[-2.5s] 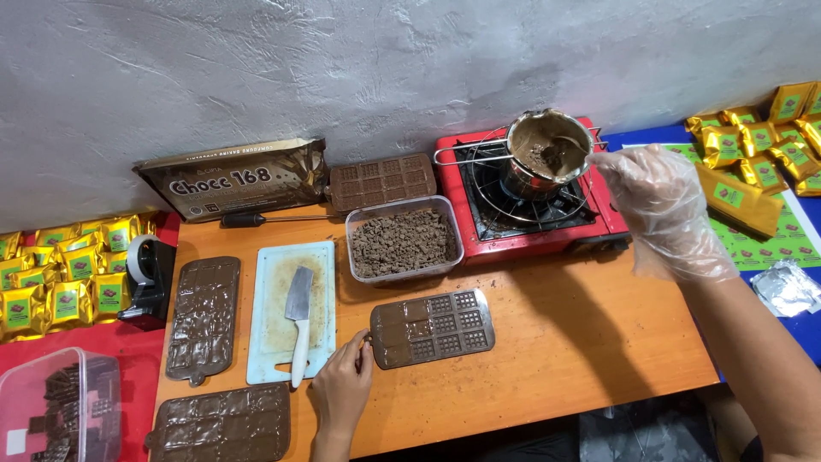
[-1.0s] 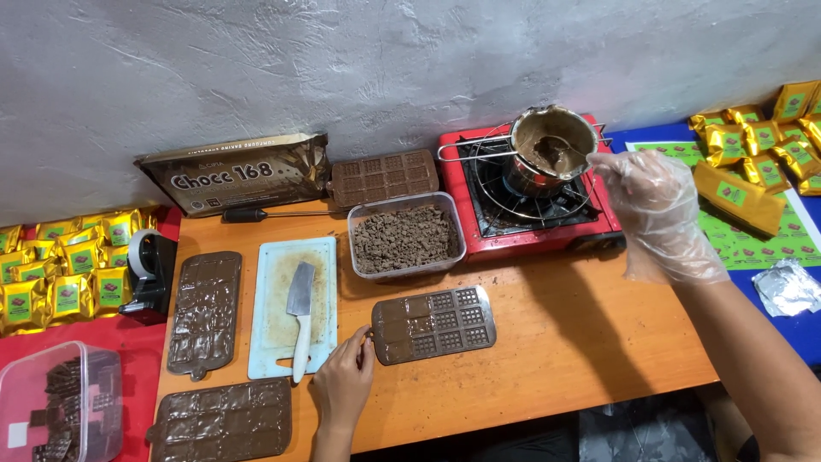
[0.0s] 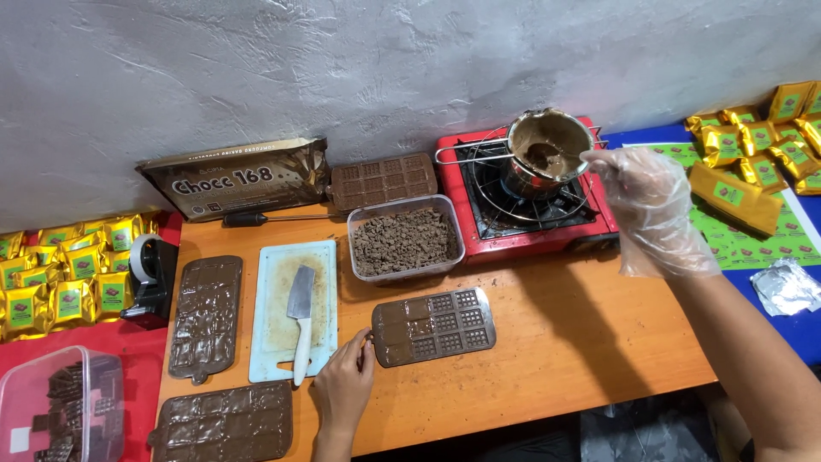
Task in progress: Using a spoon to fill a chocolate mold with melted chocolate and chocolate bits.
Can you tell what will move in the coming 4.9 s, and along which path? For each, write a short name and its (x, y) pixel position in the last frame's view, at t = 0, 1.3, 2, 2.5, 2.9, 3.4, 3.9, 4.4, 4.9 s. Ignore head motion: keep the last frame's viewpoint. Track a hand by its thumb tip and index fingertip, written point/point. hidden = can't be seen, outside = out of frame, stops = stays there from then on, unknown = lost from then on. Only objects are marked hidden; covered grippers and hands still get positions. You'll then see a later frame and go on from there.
right hand: (603, 154)/(588, 159) (598, 158)/(583, 163) (607, 162)/(585, 167) (599, 158)/(592, 165) (603, 167)/(595, 173) (608, 156)/(597, 156) (597, 150)/(592, 155) (596, 155)/(588, 160) (593, 153)/(594, 164)

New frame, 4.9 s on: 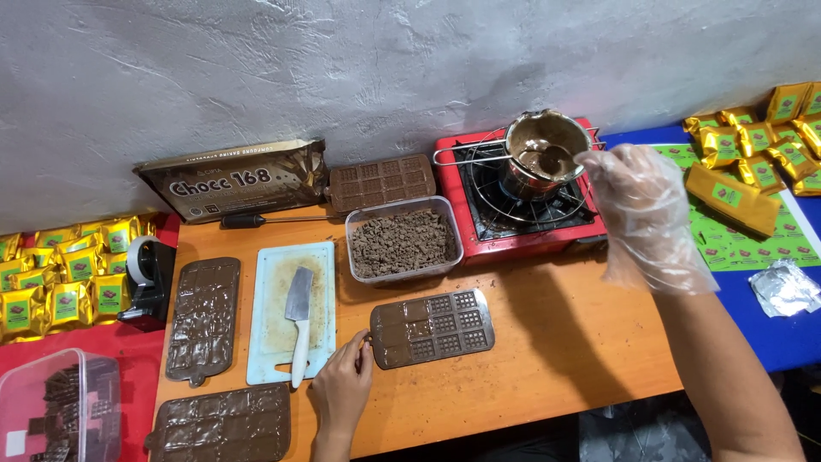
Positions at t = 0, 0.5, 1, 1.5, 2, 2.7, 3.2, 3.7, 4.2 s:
chocolate-coated metal spoon: (566, 160) (564, 159) (566, 164) (576, 148) (552, 175) (549, 155) (549, 153) stops
right hand: (590, 153)/(592, 164) (592, 148)/(583, 155) (599, 153)/(593, 166) (598, 147)/(603, 151) (582, 167)/(575, 181) (576, 148)/(569, 156) stops

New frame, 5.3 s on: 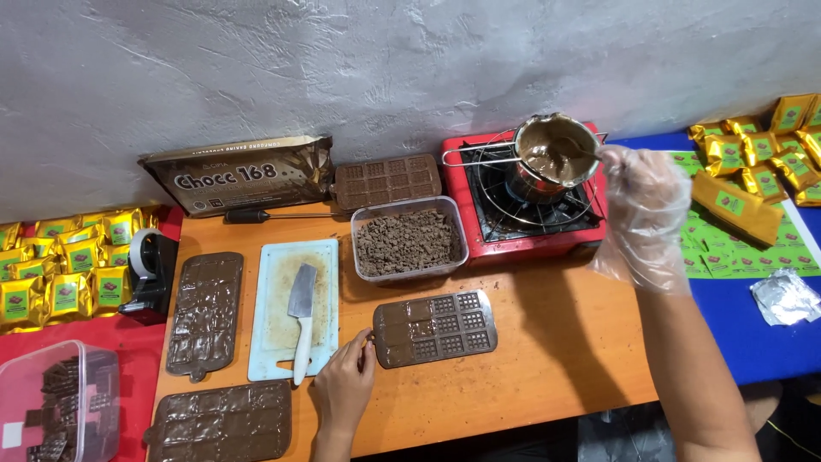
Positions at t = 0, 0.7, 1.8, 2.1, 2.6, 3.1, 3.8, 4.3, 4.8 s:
chocolate-coated metal spoon: (581, 153) (571, 162) (580, 163) (557, 159) (559, 162) (582, 160) (570, 155) (570, 156) (581, 157)
right hand: (605, 153)/(610, 165) (598, 163)/(595, 162) (620, 162)/(612, 163) (583, 163)/(577, 166) (588, 157)/(577, 166) (621, 151)/(606, 159) (601, 163)/(596, 158) (601, 158)/(596, 159) (611, 157)/(604, 159)

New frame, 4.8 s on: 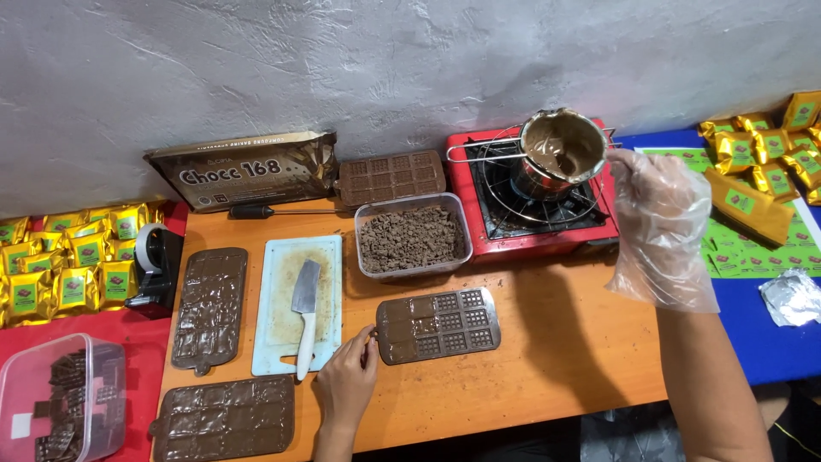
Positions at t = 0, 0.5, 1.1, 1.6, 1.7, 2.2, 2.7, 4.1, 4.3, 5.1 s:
chocolate-coated metal spoon: (589, 154) (563, 164) (569, 169) (571, 174) (560, 162) (581, 168) (584, 164) (580, 142) (593, 135) (579, 143)
right hand: (620, 154)/(612, 156) (602, 157)/(585, 160) (602, 161)/(586, 164) (613, 167)/(596, 169) (586, 167)/(582, 172) (613, 173)/(604, 174) (608, 169)/(606, 169) (624, 131)/(606, 136) (646, 132)/(618, 137) (612, 144)/(597, 149)

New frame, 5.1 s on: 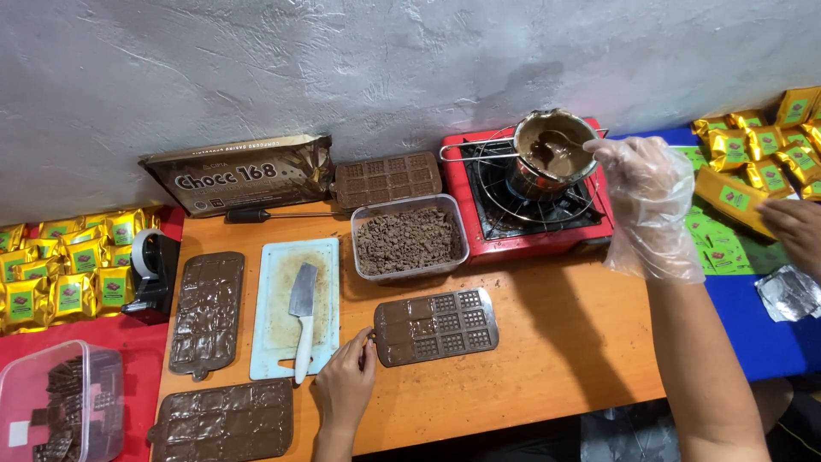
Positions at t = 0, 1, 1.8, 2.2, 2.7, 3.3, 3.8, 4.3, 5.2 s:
chocolate-coated metal spoon: (572, 142) (584, 152) (593, 145) (572, 158) (587, 149) (591, 144) (573, 161) (585, 147) (589, 149)
right hand: (604, 143)/(590, 148) (608, 160)/(608, 166) (632, 139)/(610, 145) (613, 154)/(597, 160) (618, 154)/(603, 154) (628, 150)/(613, 151) (618, 157)/(597, 166) (619, 160)/(609, 158) (634, 148)/(610, 154)

